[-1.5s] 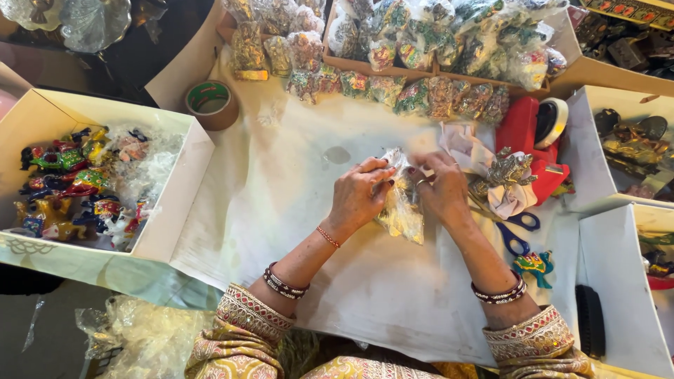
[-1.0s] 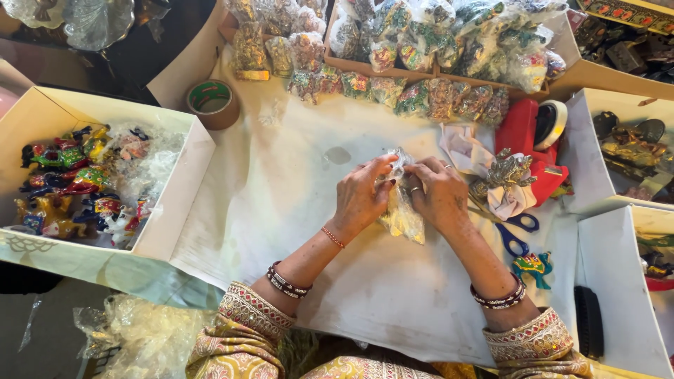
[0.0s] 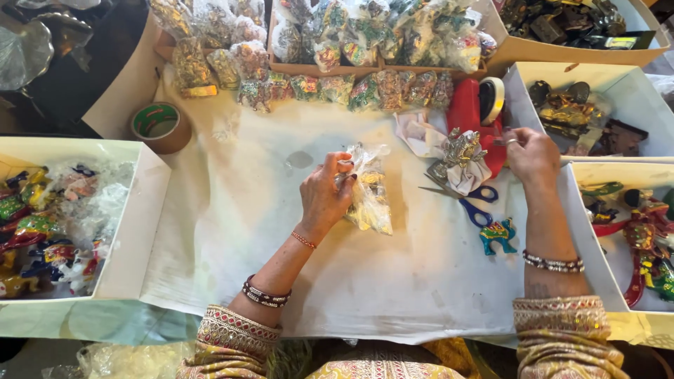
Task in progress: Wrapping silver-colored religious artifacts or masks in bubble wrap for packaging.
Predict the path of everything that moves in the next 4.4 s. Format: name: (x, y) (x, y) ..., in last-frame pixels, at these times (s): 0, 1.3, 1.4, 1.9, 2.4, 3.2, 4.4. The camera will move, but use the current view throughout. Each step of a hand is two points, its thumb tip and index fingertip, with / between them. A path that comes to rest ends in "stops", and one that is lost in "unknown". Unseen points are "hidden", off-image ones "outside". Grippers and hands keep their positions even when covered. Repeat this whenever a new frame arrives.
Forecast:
left hand: (351, 177)/(345, 158) (352, 177)/(346, 157) (351, 178)/(346, 157) (353, 177)/(345, 155) (353, 175)/(337, 144) (355, 177)/(343, 148) (357, 175)/(349, 155)
right hand: (508, 131)/(512, 134) (515, 167)/(516, 171) (489, 168)/(491, 166) (354, 168)/(361, 179) (346, 173)/(353, 179) (382, 175)/(369, 168) (371, 167)/(373, 174)

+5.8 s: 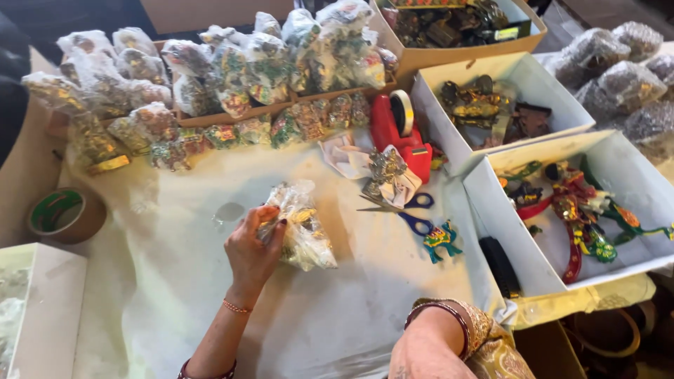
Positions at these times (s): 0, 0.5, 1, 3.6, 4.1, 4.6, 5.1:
left hand: (281, 222)/(272, 210) (282, 223)/(272, 211) (282, 223)/(272, 211) (281, 217)/(273, 207) (287, 216)/(279, 207) (283, 216)/(274, 204) (286, 216)/(271, 194)

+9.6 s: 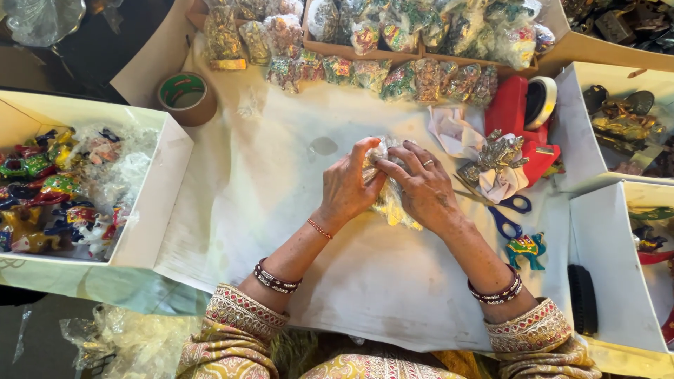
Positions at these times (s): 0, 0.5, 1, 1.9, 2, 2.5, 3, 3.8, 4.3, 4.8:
left hand: (385, 171)/(374, 140) (385, 173)/(374, 141) (383, 173)/(371, 131) (384, 173)/(381, 151) (383, 173)/(381, 151) (383, 174)/(380, 153) (383, 173)/(380, 153) (383, 171)/(381, 153) (383, 173)/(377, 161) (383, 175)/(376, 137)
right hand: (403, 181)/(380, 161) (408, 181)/(396, 137) (403, 180)/(384, 154) (583, 132)/(582, 127) (579, 137)/(581, 137) (548, 140)/(546, 143) (542, 168)/(540, 173) (492, 171)/(485, 169) (381, 147)/(388, 157) (379, 150)/(391, 159)

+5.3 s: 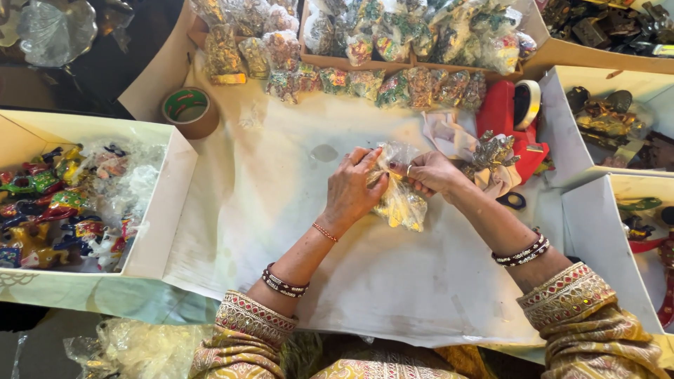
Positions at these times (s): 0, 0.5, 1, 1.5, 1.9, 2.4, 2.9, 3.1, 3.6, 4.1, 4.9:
metal idol wrapped in clear plastic: (398, 189) (396, 187) (395, 188) (392, 177) (390, 174) (388, 173) (395, 172) (395, 171) (364, 129) (391, 148) (384, 150)
left hand: (385, 177)/(380, 149) (384, 176)/(380, 146) (383, 174)/(380, 146) (376, 170)/(367, 140) (380, 171)/(373, 161) (376, 166)/(374, 159) (391, 204)/(382, 153) (379, 202)/(380, 153) (349, 151)/(349, 138) (367, 157)/(377, 148) (358, 158)/(354, 135)
right hand: (391, 166)/(411, 181) (400, 175)/(411, 187) (422, 167)/(417, 185) (429, 168)/(415, 163) (414, 178)/(417, 164) (421, 169)/(419, 163) (444, 161)/(423, 166) (449, 159)/(424, 165) (447, 161)/(433, 148) (403, 189)/(405, 162) (398, 186)/(407, 162)

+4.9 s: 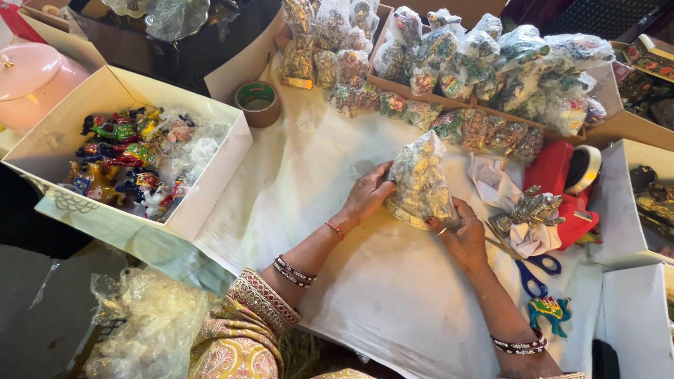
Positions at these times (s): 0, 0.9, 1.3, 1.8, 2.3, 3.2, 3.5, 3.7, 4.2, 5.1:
metal idol wrapped in clear plastic: (420, 182) (414, 177) (376, 137) (297, 110) (304, 120) (294, 99) (304, 8) outside outside outside
left hand: (393, 184)/(395, 162) (401, 190)/(398, 174) (367, 154)/(357, 145) (304, 127)/(286, 127) (300, 136)/(272, 120) (301, 112)/(281, 104) (315, 34)/(293, 14) outside outside outside
right hand: (426, 220)/(441, 199) (436, 213)/(458, 186) (431, 216)/(448, 190) (430, 219)/(443, 193) (429, 220)/(438, 200) (430, 218)/(432, 204) (430, 222)/(430, 208) (427, 226)/(429, 213) (422, 229)/(424, 218) (422, 233)/(422, 220)

